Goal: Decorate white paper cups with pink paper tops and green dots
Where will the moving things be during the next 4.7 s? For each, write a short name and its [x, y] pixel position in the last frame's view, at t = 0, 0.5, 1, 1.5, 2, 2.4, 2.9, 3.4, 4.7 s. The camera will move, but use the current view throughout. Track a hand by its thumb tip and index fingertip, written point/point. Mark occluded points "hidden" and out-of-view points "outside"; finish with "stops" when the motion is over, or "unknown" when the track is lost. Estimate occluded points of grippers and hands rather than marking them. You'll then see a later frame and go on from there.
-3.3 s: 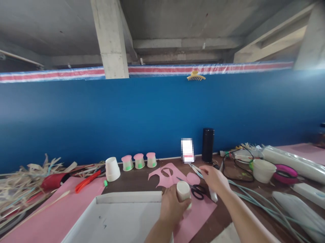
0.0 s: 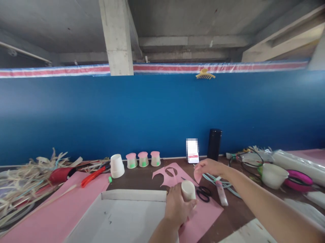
pink paper circle: [198, 173] [197, 174] [196, 181] [188, 178] [190, 182] [190, 182] [190, 184] stops
white paper cup with green dots: [188, 193] [190, 196] [193, 200] stops
left hand: [194, 202]/[185, 185] [188, 189]/[178, 176] [188, 187]/[190, 192] [183, 182]/[182, 192] [185, 182]/[180, 193] [185, 184]/[179, 193] [185, 185]/[179, 193] stops
right hand: [196, 172]/[197, 173] [199, 164]/[200, 170] unknown

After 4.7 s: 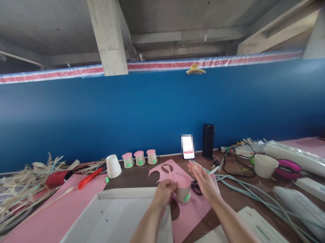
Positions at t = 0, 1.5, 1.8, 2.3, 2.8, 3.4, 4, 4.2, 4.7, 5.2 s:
left hand: [179, 181]/[175, 189] [173, 178]/[176, 171] [174, 182]/[178, 174] [175, 181]/[179, 176] [176, 181]/[179, 175] [176, 182]/[180, 175] stops
right hand: [194, 166]/[189, 162] [178, 183]/[176, 169] [178, 183]/[176, 169] [190, 172]/[187, 163] [187, 181]/[180, 174] [188, 181]/[181, 175] [183, 178]/[177, 172] [182, 178]/[178, 173] [182, 179]/[178, 173] [182, 181]/[178, 173]

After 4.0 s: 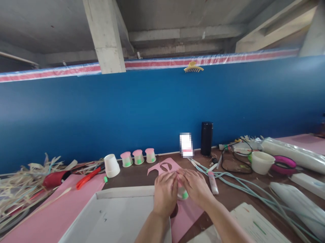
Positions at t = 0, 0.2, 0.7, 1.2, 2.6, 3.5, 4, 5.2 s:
right hand: [181, 176]/[176, 170] [181, 176]/[176, 172] [180, 177]/[176, 171] [180, 179]/[177, 171] [182, 177]/[180, 169] [185, 172]/[182, 166] [184, 172]/[182, 167] [181, 169]/[180, 166]

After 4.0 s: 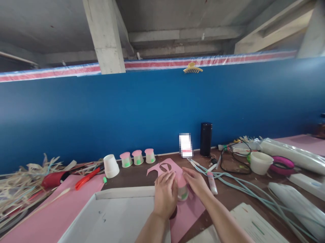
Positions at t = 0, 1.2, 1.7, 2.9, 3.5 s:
right hand: [183, 173]/[181, 168] [180, 169]/[179, 166] [179, 168]/[179, 166] [188, 165]/[186, 164] [184, 179]/[185, 171]

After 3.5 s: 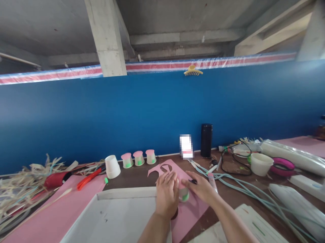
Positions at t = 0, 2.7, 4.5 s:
left hand: [176, 181]/[178, 172] [184, 189]/[185, 194] [185, 190]/[186, 193]
right hand: [185, 180]/[185, 172] [184, 172]/[184, 169] [181, 171]/[181, 171]

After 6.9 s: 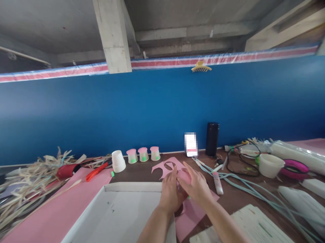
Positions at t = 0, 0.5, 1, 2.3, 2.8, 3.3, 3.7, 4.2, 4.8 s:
left hand: [182, 190]/[177, 168] [182, 189]/[182, 170] [186, 190]/[182, 171] [185, 189]/[182, 171] [184, 188]/[182, 171] [184, 189]/[183, 171] [186, 190]/[178, 168] [187, 188]/[179, 168] [176, 187]/[184, 171]
right hand: [181, 178]/[183, 162] [183, 178]/[184, 162] [192, 169]/[189, 168] [183, 178]/[181, 167] [183, 179]/[181, 167] [183, 180]/[181, 167] [199, 164]/[194, 162] [198, 165]/[193, 164] [213, 175]/[218, 175]

